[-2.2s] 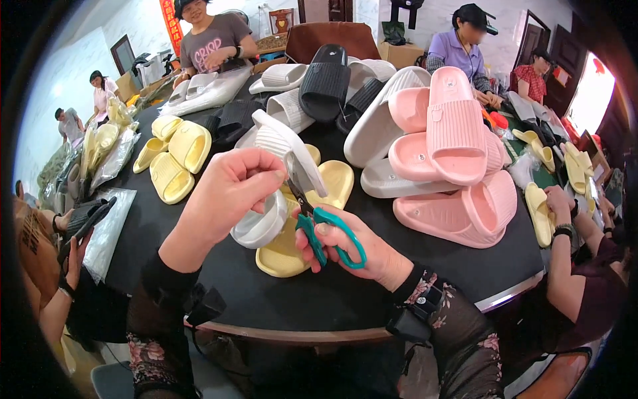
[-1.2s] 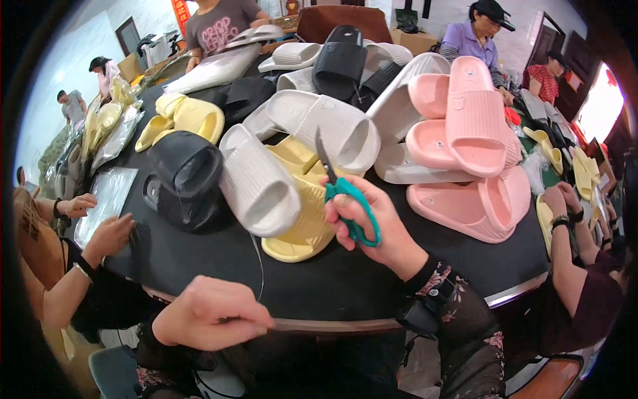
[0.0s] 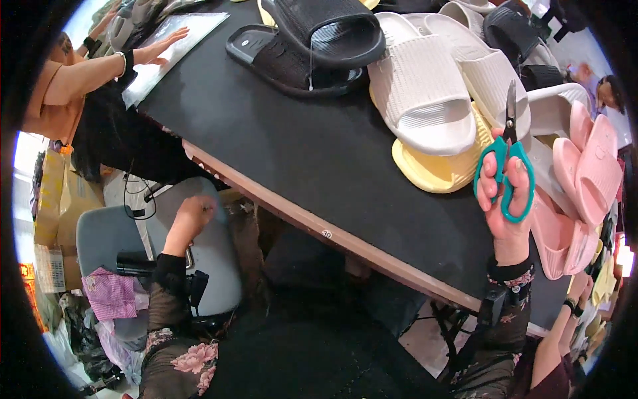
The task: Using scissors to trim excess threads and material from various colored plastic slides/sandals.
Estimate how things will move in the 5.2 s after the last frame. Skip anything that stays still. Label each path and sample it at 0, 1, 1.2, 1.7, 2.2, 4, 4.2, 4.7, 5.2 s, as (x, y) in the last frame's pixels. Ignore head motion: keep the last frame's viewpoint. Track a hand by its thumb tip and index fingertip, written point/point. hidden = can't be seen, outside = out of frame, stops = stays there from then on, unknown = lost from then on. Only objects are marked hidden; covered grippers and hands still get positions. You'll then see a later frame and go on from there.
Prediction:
teal-handled scissors: (507, 155) (509, 151) (505, 146) (519, 156) (599, 263) (595, 235) (597, 244) (588, 194) (470, 118)
pair of light grey slides: (451, 82) (451, 82) (451, 82) (469, 74) (498, 87) (528, 89) stops
left hand: (209, 212)/(211, 206) (343, 151)/(360, 82) (384, 133)/(377, 50) (404, 141)/(411, 48) (433, 170)/(451, 78) (519, 162)/(520, 101) (513, 154)/(519, 100) (518, 144)/(510, 138) (516, 148)/(496, 133)
right hand: (516, 155)/(493, 130) (509, 150)/(498, 129) (501, 154)/(496, 129) (514, 164)/(513, 130) (596, 259)/(612, 252) (595, 231)/(603, 225) (598, 238)/(604, 235) (584, 192)/(597, 176) (466, 120)/(459, 99)

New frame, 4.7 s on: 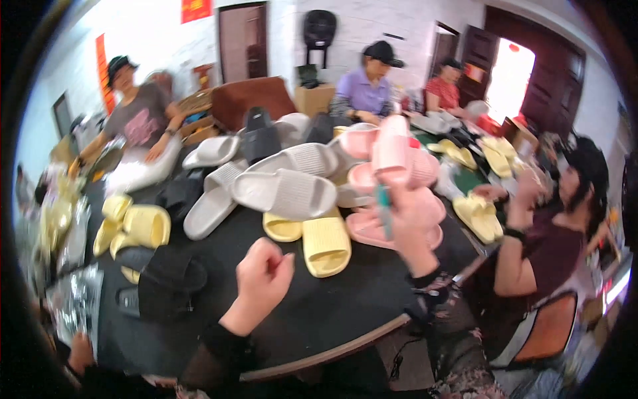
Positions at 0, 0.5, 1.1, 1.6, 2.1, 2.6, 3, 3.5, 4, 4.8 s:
teal-handled scissors: (382, 198) (261, 264) (281, 272) (282, 266) (282, 265) (285, 264) (290, 254) (299, 245) (298, 242) (275, 280)
pair of black slides: (161, 283) (161, 283) (161, 283) (166, 273) (188, 279) (223, 283) (233, 295) (257, 306) (230, 272) (203, 273)
left hand: (288, 256)/(276, 264) (245, 303)/(230, 309) (146, 255)/(143, 260) (142, 255)/(138, 260) (165, 254)/(170, 252) (216, 281)/(225, 264) (236, 287)/(234, 266) (274, 302)/(265, 281) (229, 275)/(227, 261) (201, 259)/(197, 248)
right hand: (377, 202)/(377, 178) (255, 272)/(250, 256) (275, 277)/(272, 267) (276, 272)/(272, 262) (276, 273)/(273, 259) (278, 275)/(276, 251) (281, 262)/(282, 244) (289, 249)/(290, 231) (289, 252)/(290, 227) (270, 294)/(268, 271)

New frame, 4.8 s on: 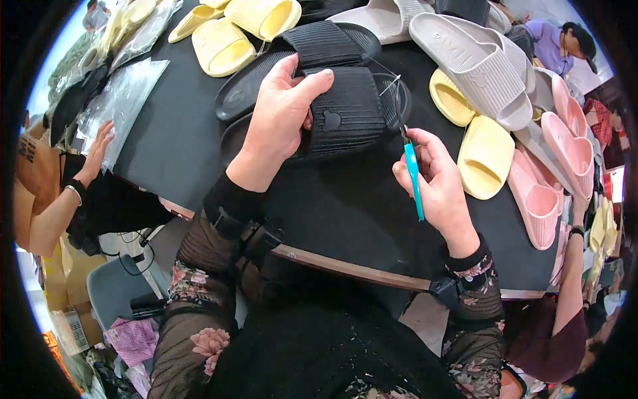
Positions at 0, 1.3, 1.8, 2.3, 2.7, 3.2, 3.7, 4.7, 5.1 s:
teal-handled scissors: (410, 155) (400, 159) (400, 157) (414, 147) (416, 146) (422, 142) (429, 139) (457, 131) (453, 131)
pair of black slides: (319, 92) (329, 73) (329, 76) (342, 79) (347, 82) (356, 85) (360, 87) (354, 70) (350, 70)
left hand: (329, 72)/(324, 57) (330, 88)/(307, 56) (330, 93)/(303, 60) (332, 95)/(327, 69) (338, 101)/(340, 81) (333, 107)/(343, 84) (336, 113)/(344, 85) (315, 88)/(320, 66) (304, 84)/(308, 59)
right hand: (393, 167)/(405, 137) (392, 172)/(406, 142) (395, 170)/(407, 142) (406, 161)/(420, 132) (408, 161)/(426, 134) (415, 156)/(431, 127) (418, 153)/(438, 124) (449, 144)/(467, 117) (442, 148)/(462, 113)

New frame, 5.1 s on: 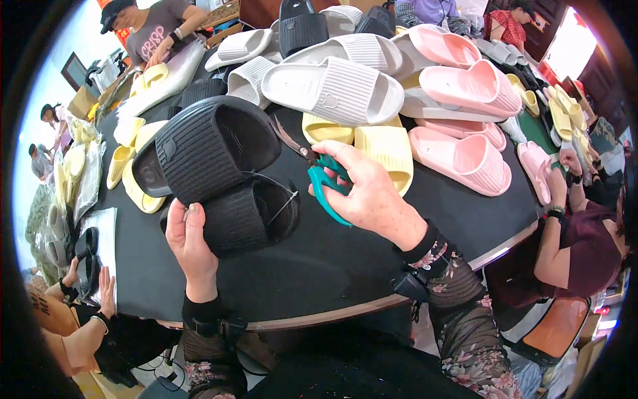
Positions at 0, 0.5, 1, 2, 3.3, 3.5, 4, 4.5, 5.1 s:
teal-handled scissors: (318, 170) (325, 168) (328, 165) (333, 159) (315, 217) (308, 196) (323, 193) stops
pair of black slides: (219, 174) (217, 170) (218, 171) (235, 186) (420, 104) (405, 116) (410, 119) stops
pair of yellow slides: (138, 165) (138, 165) (138, 165) (138, 165) (138, 165) (138, 165) (138, 165) (138, 165) (123, 186)
left hand: (193, 205)/(187, 184) (192, 209)/(188, 186) (195, 209)/(191, 183) (223, 206)/(223, 185) (420, 93)/(419, 59) (418, 116)/(422, 83) (277, 112)/(275, 92) (153, 168)/(154, 165) (191, 174)/(193, 174)
right hand: (318, 189)/(317, 149) (326, 187)/(322, 149) (329, 181)/(327, 145) (325, 174)/(333, 145) (312, 207)/(316, 190) (316, 209)/(315, 189) (321, 202)/(320, 181) (322, 202)/(323, 177) (319, 198)/(321, 174)

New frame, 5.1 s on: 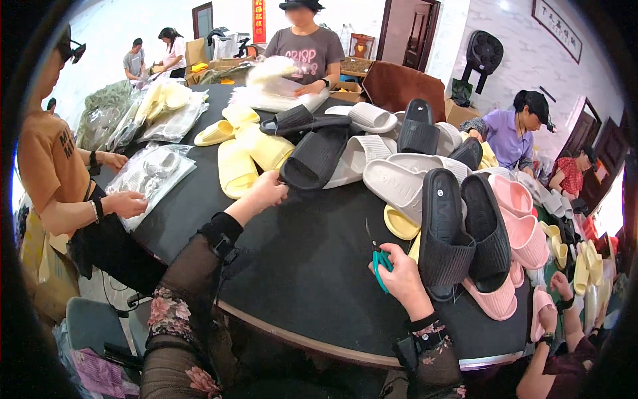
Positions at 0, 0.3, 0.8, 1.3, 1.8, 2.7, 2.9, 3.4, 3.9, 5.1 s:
teal-handled scissors: (379, 259) (388, 253) (376, 257) (353, 273) (358, 273) (362, 273) (360, 273) (356, 272) (356, 268) (354, 266)
pair of yellow slides: (251, 160) (279, 194) (311, 236) (308, 238) (310, 238) (304, 237) stops
left hand: (285, 188)/(285, 189) (325, 235)/(329, 227) (302, 266)/(306, 259) (287, 252)/(285, 250) (296, 264)/(292, 261) (294, 278)/(298, 272) (290, 275)/(295, 264) (295, 282)/(305, 269) (253, 292)/(261, 284) (200, 250)/(202, 241)
right hand: (375, 264)/(384, 248) (377, 257)/(388, 242) (370, 264)/(374, 240) (359, 283)/(360, 259) (363, 282)/(365, 259) (367, 279)/(367, 262) (366, 280)/(365, 260) (361, 282)/(362, 260) (363, 279)/(365, 258) (357, 276)/(360, 253)

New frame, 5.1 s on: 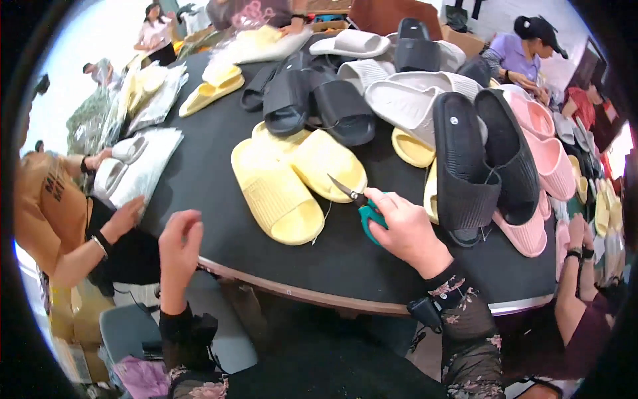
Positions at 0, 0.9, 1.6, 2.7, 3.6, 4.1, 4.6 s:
teal-handled scissors: (365, 206) (368, 202) (368, 205) (362, 213) (379, 194) (386, 191) (385, 197)
pair of yellow slides: (298, 182) (298, 191) (292, 175) (292, 187) (303, 209) (490, 72) hidden
left hand: (196, 225)/(196, 215) (278, 178)/(282, 154) (272, 191)/(268, 158) (311, 241)/(289, 198) (277, 218)/(280, 201) (480, 35)/outside (589, 209)/(618, 143)
right hand: (370, 218)/(369, 190) (374, 215)/(375, 187) (371, 221)/(378, 186) (367, 228)/(373, 192) (373, 190)/(374, 179) (377, 193)/(377, 183) (376, 199)/(378, 187)

